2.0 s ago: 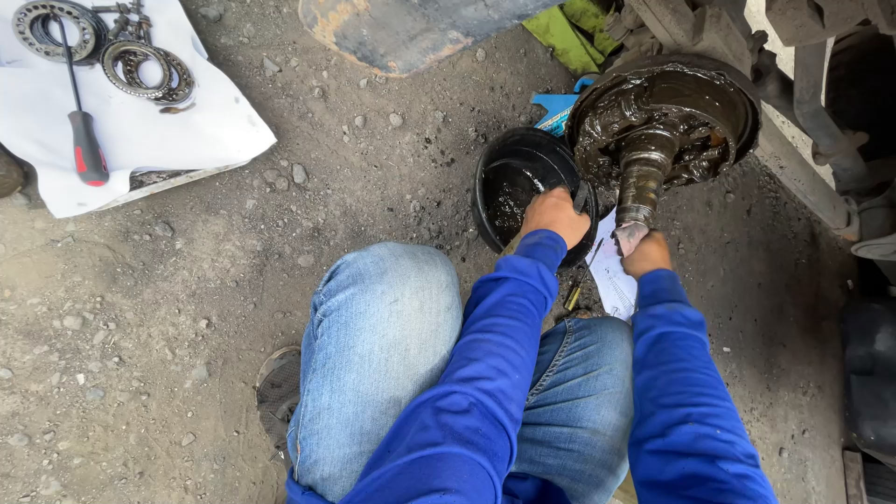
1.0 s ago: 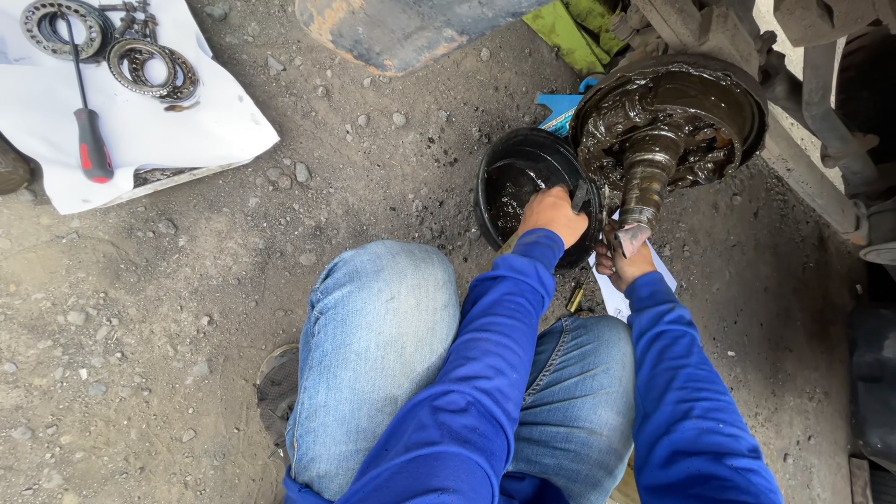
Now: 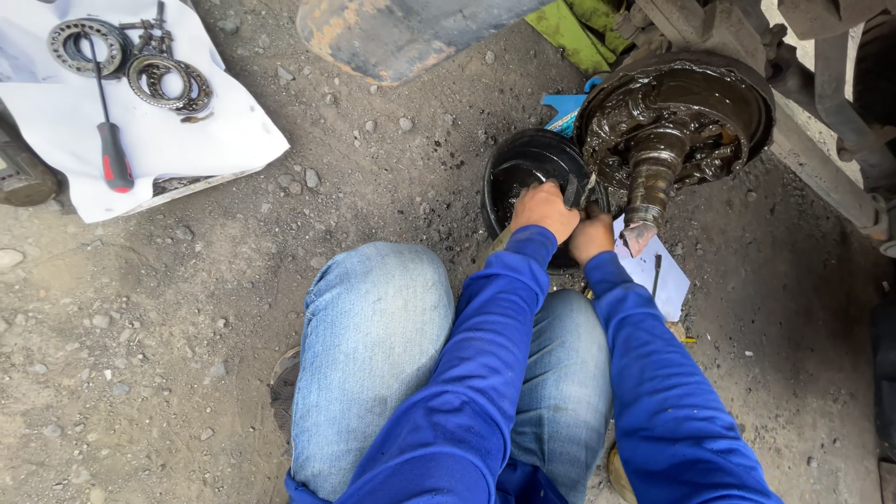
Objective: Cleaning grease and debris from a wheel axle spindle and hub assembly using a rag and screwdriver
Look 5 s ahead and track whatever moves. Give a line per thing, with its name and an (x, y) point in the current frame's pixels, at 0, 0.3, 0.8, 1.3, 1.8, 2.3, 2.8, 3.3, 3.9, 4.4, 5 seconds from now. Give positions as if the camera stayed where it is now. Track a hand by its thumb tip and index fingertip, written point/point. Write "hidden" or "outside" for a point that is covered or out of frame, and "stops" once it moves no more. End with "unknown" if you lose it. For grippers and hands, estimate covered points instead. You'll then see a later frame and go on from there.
small spray bottle with black trigger head: (547, 211) (547, 210) (546, 213) (545, 215) (546, 214) (545, 216) (545, 216) (548, 218) (548, 213) (565, 205) (568, 203)
thin greasy cleaning brush: (599, 203) (603, 206) (600, 203) (601, 209) (595, 218) (598, 210) (596, 194) (597, 195) (594, 181) (603, 208) (605, 194)
left hand: (571, 209)/(558, 199) (573, 207)/(560, 199) (571, 211)/(558, 201) (571, 212)/(557, 201) (573, 212)/(558, 201) (570, 214)/(555, 204) (569, 214)/(556, 203) (572, 216)/(559, 205) (571, 213)/(558, 201) (582, 205)/(572, 198) (588, 202)/(582, 194)
right hand: (574, 211)/(570, 214) (588, 233)/(590, 229) (585, 226)/(584, 229) (588, 226)/(588, 231) (581, 235)/(583, 239) (582, 235)/(586, 237) (586, 221)/(587, 221) (588, 223)/(587, 229) (585, 206)/(585, 208) (594, 232)/(597, 230) (579, 210)/(580, 207)

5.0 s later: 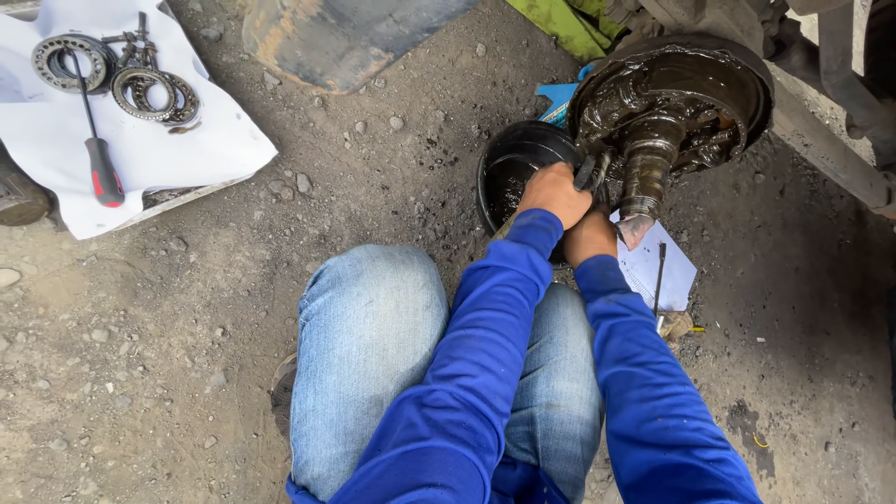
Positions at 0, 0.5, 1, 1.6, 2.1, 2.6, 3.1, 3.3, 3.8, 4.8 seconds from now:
small spray bottle with black trigger head: (561, 193) (556, 192) (549, 192) (543, 192) (546, 194) (540, 193) (539, 192) (541, 196) (540, 198) (548, 200)
thin greasy cleaning brush: (601, 182) (602, 169) (586, 161) (588, 171) (601, 179) (586, 175) (583, 182) (591, 179) (583, 179) (599, 223)
left hand: (582, 190)/(576, 183) (573, 191)/(567, 187) (571, 192)/(561, 185) (568, 192)/(554, 182) (571, 195)/(558, 184) (560, 191)/(552, 182) (562, 193)/(552, 185) (565, 194)/(553, 186) (562, 196)/(551, 186) (571, 196)/(565, 183)
right hand: (575, 200)/(577, 196) (585, 184)/(569, 184) (575, 197)/(590, 188) (578, 222)/(591, 206) (593, 212)/(598, 208) (577, 193)/(572, 196) (579, 201)/(574, 209) (577, 207)/(575, 211) (572, 205)/(572, 200) (600, 237)/(603, 241)

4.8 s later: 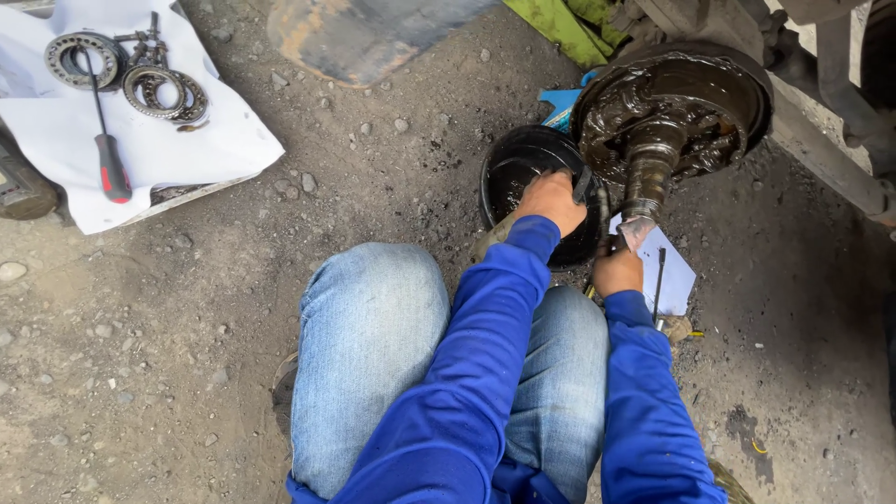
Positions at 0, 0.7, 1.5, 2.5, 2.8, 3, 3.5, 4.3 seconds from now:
small spray bottle with black trigger head: (554, 203) (569, 185) (579, 183) (549, 181) (545, 179) (538, 177) (543, 177) (525, 175)
thin greasy cleaning brush: (603, 227) (624, 258) (609, 243) (569, 178) (582, 185) (592, 199) (582, 184) (637, 239)
left hand: (577, 199)/(571, 186) (586, 190)/(577, 180) (586, 190)/(574, 179) (567, 174)/(556, 170) (564, 170)/(555, 169) (568, 174)/(558, 173) (566, 169)/(560, 169) (566, 165)/(557, 163)
right hand: (604, 241)/(607, 244) (624, 266)/(625, 260) (601, 246)/(597, 241) (561, 206)/(567, 203) (571, 215)/(582, 204) (584, 224)/(587, 223) (577, 218)/(579, 211) (636, 236)/(633, 229)

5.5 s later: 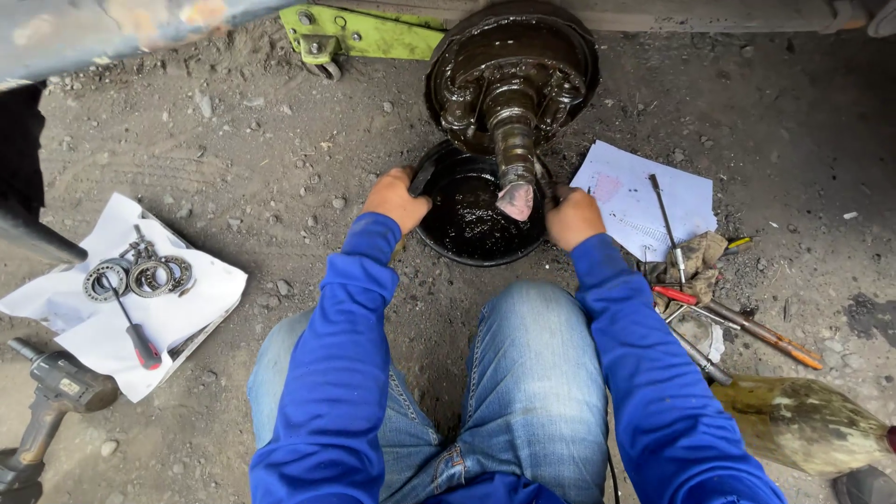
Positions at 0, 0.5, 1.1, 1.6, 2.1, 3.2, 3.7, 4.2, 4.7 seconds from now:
small spray bottle with black trigger head: (406, 193) (406, 187) (469, 153) (478, 132) (441, 145) (460, 138) (431, 194) (441, 198) (447, 212)
thin greasy cleaning brush: (550, 189) (574, 137) (577, 158) (577, 131) (563, 132) (544, 139) (565, 164) (555, 202) (559, 201)
left hand: (426, 203)/(417, 186) (429, 194)/(418, 174) (496, 167)/(492, 142) (534, 128)/(523, 117) (491, 141)/(482, 125) (512, 126)/(495, 103) (450, 195)/(434, 180) (473, 184)/(458, 170) (480, 206)/(471, 185)
right hand: (545, 210)/(546, 206) (582, 170)/(587, 158) (584, 188)/(586, 176) (581, 161)/(578, 157) (567, 168)/(562, 164) (550, 172)/(548, 171) (572, 192)/(567, 193) (562, 223)/(559, 216) (570, 226)/(568, 220)

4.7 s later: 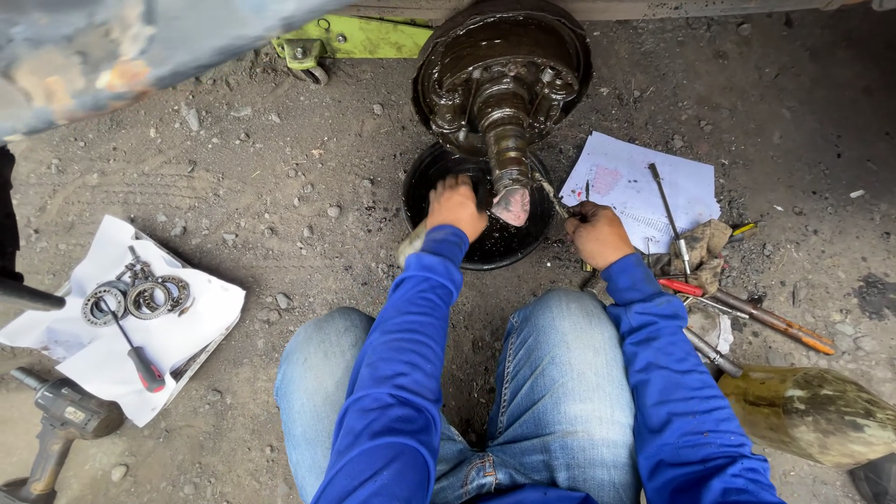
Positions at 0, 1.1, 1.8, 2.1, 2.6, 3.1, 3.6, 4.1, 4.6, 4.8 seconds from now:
small spray bottle with black trigger head: (444, 218) (510, 182) (506, 190) (511, 197) (476, 269) (483, 267) (469, 268) (470, 265) (518, 199) (511, 204)
thin greasy cleaning brush: (557, 202) (578, 197) (570, 197) (567, 194) (540, 159) (540, 165) (560, 181) (553, 176) (591, 228) (589, 242)
left hand: (477, 211)/(467, 190) (527, 183)/(512, 181) (516, 189)/(503, 183) (525, 199)/(506, 188) (497, 271)/(477, 250) (503, 269)/(481, 247) (491, 263)/(470, 233) (492, 264)/(470, 238) (538, 201)/(518, 190) (527, 186)/(511, 181)
right hand: (569, 226)/(568, 220) (592, 219)/(588, 213) (581, 223)/(575, 219) (577, 220)/(573, 216) (559, 183)/(555, 173) (553, 182)/(550, 180) (580, 206)/(583, 196) (566, 201)/(566, 196) (590, 256)/(587, 252) (594, 269)/(595, 265)

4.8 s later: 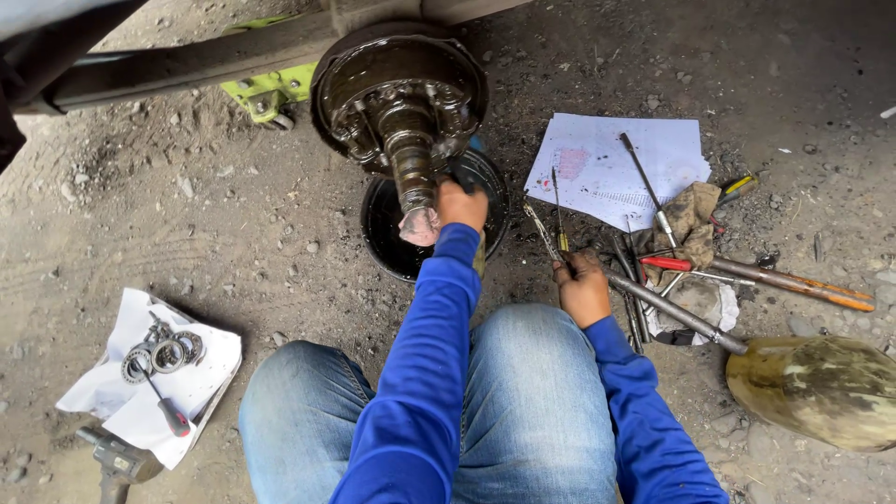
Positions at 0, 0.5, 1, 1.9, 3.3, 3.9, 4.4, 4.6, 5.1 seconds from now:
small spray bottle with black trigger head: (469, 210) (475, 239) (537, 275) (559, 283) stops
thin greasy cleaning brush: (546, 237) (579, 263) (610, 307) hidden hidden hidden hidden hidden hidden
left hand: (477, 190)/(462, 188) (489, 226)/(468, 207) (556, 254)/(527, 253) (513, 319)/(505, 309) (278, 186)/(267, 185) (278, 205)/(264, 210) (281, 219)/(264, 219) (283, 217)/(265, 218) (288, 216)/(271, 220)
right hand: (554, 264)/(558, 258) (587, 276)/(586, 276) (605, 325)/(620, 320) (625, 260)/(645, 250) (481, 122)/(478, 123) (689, 336)/(688, 339) (649, 338)/(661, 318) (667, 316)/(687, 296) (664, 276)/(720, 251)

